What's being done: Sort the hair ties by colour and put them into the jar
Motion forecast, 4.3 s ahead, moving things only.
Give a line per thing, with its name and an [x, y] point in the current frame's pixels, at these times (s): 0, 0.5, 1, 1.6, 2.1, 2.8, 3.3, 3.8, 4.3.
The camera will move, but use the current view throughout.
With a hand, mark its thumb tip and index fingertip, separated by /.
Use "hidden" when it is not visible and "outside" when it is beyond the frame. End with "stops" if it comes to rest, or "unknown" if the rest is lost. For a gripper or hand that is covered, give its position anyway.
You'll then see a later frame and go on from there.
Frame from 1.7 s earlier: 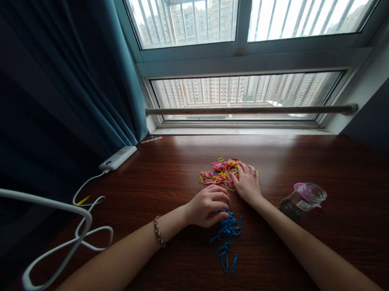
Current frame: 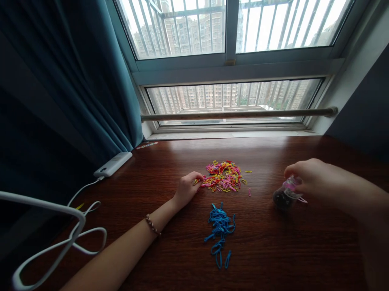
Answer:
clear jar with dark hair ties: [288, 192] [292, 188] [296, 183] stops
blue hair tie: hidden hidden hidden [199, 174] [201, 178] [222, 210] hidden hidden hidden
blue hair tie: hidden hidden hidden hidden hidden hidden hidden [236, 164] [223, 182]
left hand: [202, 181]/[203, 181] [202, 181]/[205, 180] [201, 180]/[201, 180] [199, 175]/[200, 176] [203, 178]/[201, 177] [221, 209]/[224, 209] [210, 173]/[213, 173] [210, 176]/[212, 175] [208, 174]/[209, 173]

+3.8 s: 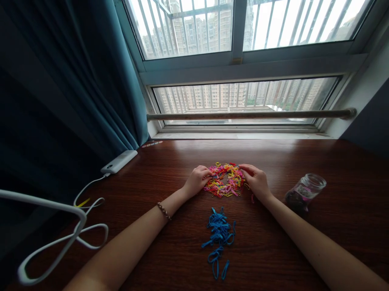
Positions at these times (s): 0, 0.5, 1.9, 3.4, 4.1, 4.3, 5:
blue hair tie: [239, 167] [224, 186] hidden hidden hidden hidden hidden
right hand: [242, 170]/[238, 167] [226, 189]/[225, 188] [226, 190]/[225, 192] [236, 174]/[233, 169] [237, 176]/[233, 178] [239, 174]/[234, 176] [240, 173]/[239, 170]

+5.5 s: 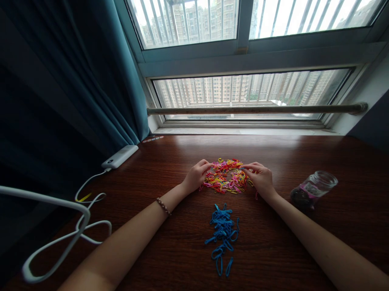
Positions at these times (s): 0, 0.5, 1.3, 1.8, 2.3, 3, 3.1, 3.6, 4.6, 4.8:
clear jar with dark hair ties: [314, 190] [314, 190] [314, 190] [314, 190] [271, 158] [265, 153] stops
blue hair tie: [242, 168] [241, 168] [218, 212] hidden hidden hidden hidden hidden hidden hidden
left hand: [209, 170]/[216, 166] [210, 170]/[215, 167] [214, 175]/[216, 174] [213, 174]/[216, 174] [213, 174]/[215, 174] [214, 176]/[214, 174] [214, 175]/[213, 175] [214, 176]/[212, 176] [214, 173]/[214, 172] [214, 173]/[214, 172]
right hand: [244, 169]/[242, 168] [244, 169]/[240, 167] [220, 212]/[227, 212] [316, 188]/[315, 170] [274, 152]/[274, 145] [263, 147]/[267, 141] [261, 147]/[267, 136] [239, 176]/[233, 175] [234, 184]/[227, 181] [234, 188]/[223, 184]

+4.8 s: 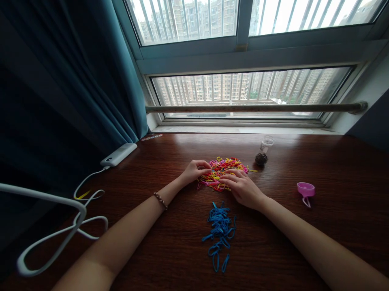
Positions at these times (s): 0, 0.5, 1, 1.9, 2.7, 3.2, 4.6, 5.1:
blue hair tie: [211, 171] [226, 211] hidden hidden hidden hidden hidden hidden
blue hair tie: hidden hidden hidden [231, 171] [231, 171] [231, 171] [217, 205] hidden
left hand: [212, 171]/[212, 170] [223, 215]/[225, 213] [215, 178]/[217, 178] [211, 177]/[217, 177] [216, 180]/[218, 180] [213, 175]/[214, 175] [217, 176]/[219, 170] [219, 179]/[223, 172]
right hand: [231, 186]/[221, 182] [234, 182]/[225, 179] [235, 182]/[226, 181] [237, 179]/[230, 178] [235, 175]/[230, 171] [236, 175]/[230, 173] [223, 197]/[222, 207] [250, 159]/[246, 170]

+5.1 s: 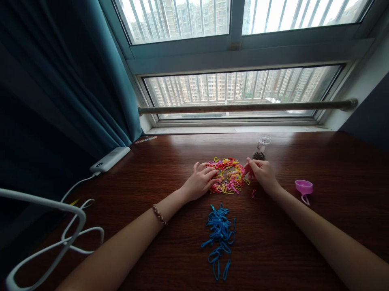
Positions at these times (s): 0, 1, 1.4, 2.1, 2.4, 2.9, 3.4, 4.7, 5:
left hand: [217, 181]/[221, 173] [217, 181]/[219, 174] [218, 183]/[224, 174] [218, 184]/[221, 173] [218, 184]/[221, 173] [209, 173]/[212, 173] [210, 171]/[211, 171] [219, 182]/[221, 169] [219, 182]/[220, 170]
right hand: [248, 159]/[244, 170] [246, 162]/[240, 163] [239, 169]/[238, 178] [241, 167]/[242, 182] [238, 170]/[238, 181] [237, 173]/[235, 177] [236, 181]/[236, 181] [236, 176]/[233, 173] [236, 173]/[236, 174]

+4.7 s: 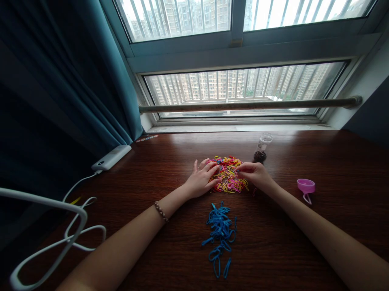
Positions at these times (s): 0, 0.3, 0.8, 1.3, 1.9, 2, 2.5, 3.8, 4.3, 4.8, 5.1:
blue hair tie: [236, 171] [237, 171] [233, 178] [223, 220] hidden hidden hidden hidden hidden hidden hidden
blue hair tie: hidden hidden hidden [209, 168] [209, 169] [209, 169] [209, 168] [223, 185] [229, 209] hidden hidden
blue hair tie: hidden hidden hidden hidden hidden hidden hidden hidden [239, 164] [239, 165] [225, 198]
left hand: [220, 181]/[221, 167] [220, 181]/[221, 169] [219, 181]/[221, 169] [209, 168]/[208, 167] [211, 170]/[211, 168] [211, 170]/[210, 169] [210, 170]/[210, 167] [223, 189]/[226, 188] [229, 210]/[234, 212] [215, 177]/[220, 167] [216, 178]/[220, 169]
right hand: [237, 175]/[234, 172] [236, 172]/[237, 172] [232, 184]/[231, 183] [231, 222]/[220, 215] [241, 168]/[236, 165] [242, 169]/[236, 167] [241, 171]/[234, 171] [241, 169]/[233, 167] [242, 165]/[240, 162] [239, 166]/[238, 167] [228, 197]/[225, 196]

